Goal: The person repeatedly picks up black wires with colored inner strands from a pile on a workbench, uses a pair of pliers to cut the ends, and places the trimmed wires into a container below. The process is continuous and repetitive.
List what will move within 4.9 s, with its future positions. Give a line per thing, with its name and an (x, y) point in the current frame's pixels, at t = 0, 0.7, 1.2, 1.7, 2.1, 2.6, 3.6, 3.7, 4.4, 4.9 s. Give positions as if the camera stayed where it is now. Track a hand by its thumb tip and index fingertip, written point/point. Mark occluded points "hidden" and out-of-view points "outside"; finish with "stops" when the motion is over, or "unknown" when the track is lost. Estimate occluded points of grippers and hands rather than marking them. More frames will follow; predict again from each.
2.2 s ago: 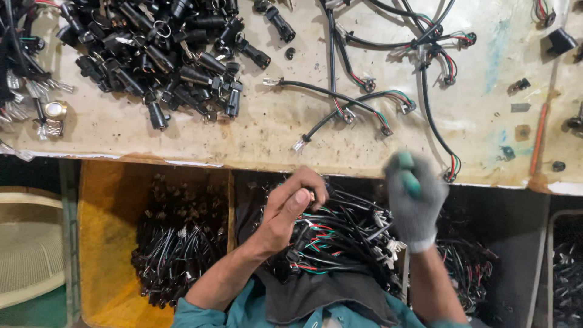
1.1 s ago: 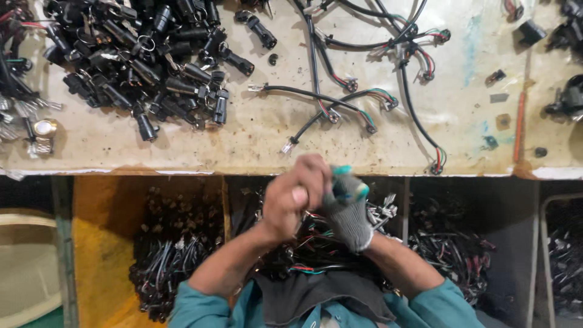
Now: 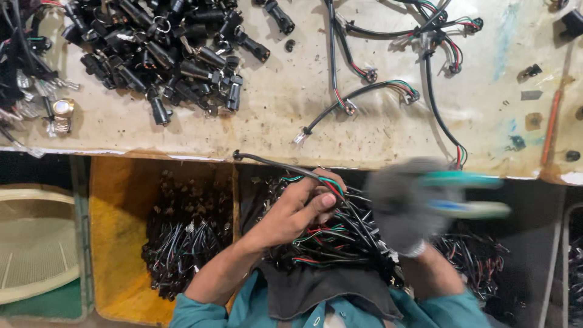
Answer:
teal-handled pliers: (451, 194) (344, 111) (347, 154) (342, 225) (455, 191) (359, 79) (340, 232) (371, 182) (414, 85) (403, 119)
black wire with colored strands: (290, 168) (344, 219) hidden hidden hidden hidden hidden hidden hidden hidden
black wire with colored strands: (332, 53) (332, 53) (332, 89) (303, 122) (302, 150) (362, 222) hidden hidden hidden hidden
black wire with colored strands: (344, 43) (344, 43) (344, 43) (344, 43) (344, 43) (344, 43) (374, 118) (365, 120) (352, 208) (352, 208)
black wire with colored strands: (353, 94) (353, 94) (353, 94) (353, 94) (353, 94) (353, 94) (353, 94) (353, 94) (347, 94) (348, 117)
black ignition lock barrel: (326, 193) (299, 227) hidden hidden hidden hidden hidden hidden hidden hidden
black ignition lock barrel: (254, 48) (254, 48) (271, 85) (321, 182) (328, 203) hidden hidden hidden hidden hidden
black ignition lock barrel: (280, 18) (280, 18) (280, 18) (280, 18) (280, 18) (280, 18) (327, 181) (322, 184) (302, 204) hidden
black ignition lock barrel: (234, 93) (234, 93) (234, 93) (234, 93) (234, 93) (234, 93) (234, 93) (234, 93) (234, 93) (258, 117)
left hand: (333, 198)/(340, 191) (301, 256)/(312, 236) (272, 91)/(279, 72) (329, 190)/(336, 174) (337, 215)/(342, 190) (303, 193)/(308, 176) (335, 192)/(341, 179) (334, 190)/(337, 174) (311, 247)/(331, 229) (265, 132)/(256, 113)
right hand: (388, 195)/(384, 202) (357, 115)/(352, 97) (353, 157)/(358, 144) (336, 202)/(336, 197) (400, 192)/(402, 198) (369, 92)/(366, 82) (341, 212)/(335, 204) (358, 179)/(358, 175) (404, 95)/(416, 85) (391, 124)/(400, 106)

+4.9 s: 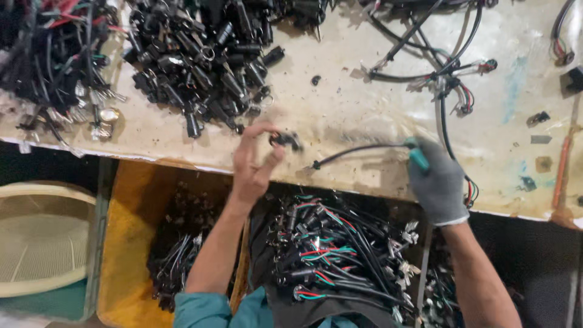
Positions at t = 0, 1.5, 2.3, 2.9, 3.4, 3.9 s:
teal-handled pliers: (416, 154) (396, 209) (454, 169) (412, 168) (411, 186) (396, 166)
black wire with colored strands: (364, 148) (329, 191) (344, 211) hidden hidden hidden
black wire with colored strands: (445, 137) (445, 137) (451, 123) (404, 122) (376, 139) (356, 130)
black ignition lock barrel: (284, 140) (342, 216) hidden hidden hidden hidden
bunch of black lock barrels: hidden hidden hidden hidden (260, 79) (297, 77)
left hand: (288, 155)/(281, 137) (351, 225)/(350, 204) (354, 253)/(372, 201) (314, 222)/(329, 196) (268, 110)/(262, 95) (278, 112)/(284, 98)
right hand: (405, 158)/(414, 142) (363, 207)/(366, 203) (449, 166)/(455, 155) (424, 166)/(425, 155) (415, 183)/(428, 177) (407, 175)/(411, 164)

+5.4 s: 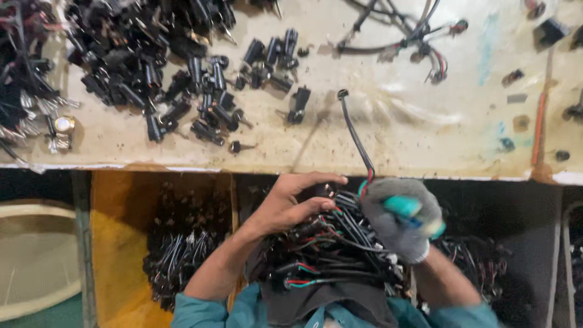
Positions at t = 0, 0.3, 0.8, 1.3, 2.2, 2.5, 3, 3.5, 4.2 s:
teal-handled pliers: (410, 215) (378, 179) (447, 177) (462, 125) (436, 23) (386, 147) (339, 237) (475, 209) (419, 49)
black wire with colored strands: (355, 138) (312, 146) (315, 160) (337, 151) (369, 211) hidden hidden hidden hidden
black wire with colored strands: (394, 46) (394, 46) (394, 46) (394, 46) (393, 41) (353, 107) (369, 141) (315, 164) (360, 238)
black ignition lock barrel: (319, 192) (328, 193) (332, 212) hidden hidden hidden hidden hidden hidden
black ignition lock barrel: (299, 104) (299, 104) (299, 104) (299, 104) (303, 126) (311, 169) (328, 193) (336, 210) hidden
left hand: (330, 207)/(337, 181) (337, 205)/(335, 178) (343, 225)/(344, 201) (333, 218)/(355, 176) (293, 135)/(289, 111) (312, 181)/(311, 157) (338, 207)/(349, 180) (342, 219)/(348, 194) (313, 245)/(324, 207)
right hand: (366, 200)/(368, 191) (351, 183)/(352, 179) (402, 187)/(415, 187) (423, 126)/(426, 130) (450, 34)/(457, 28) (394, 150)/(403, 145) (354, 217)/(345, 197) (416, 199)/(420, 201) (411, 46)/(420, 32)

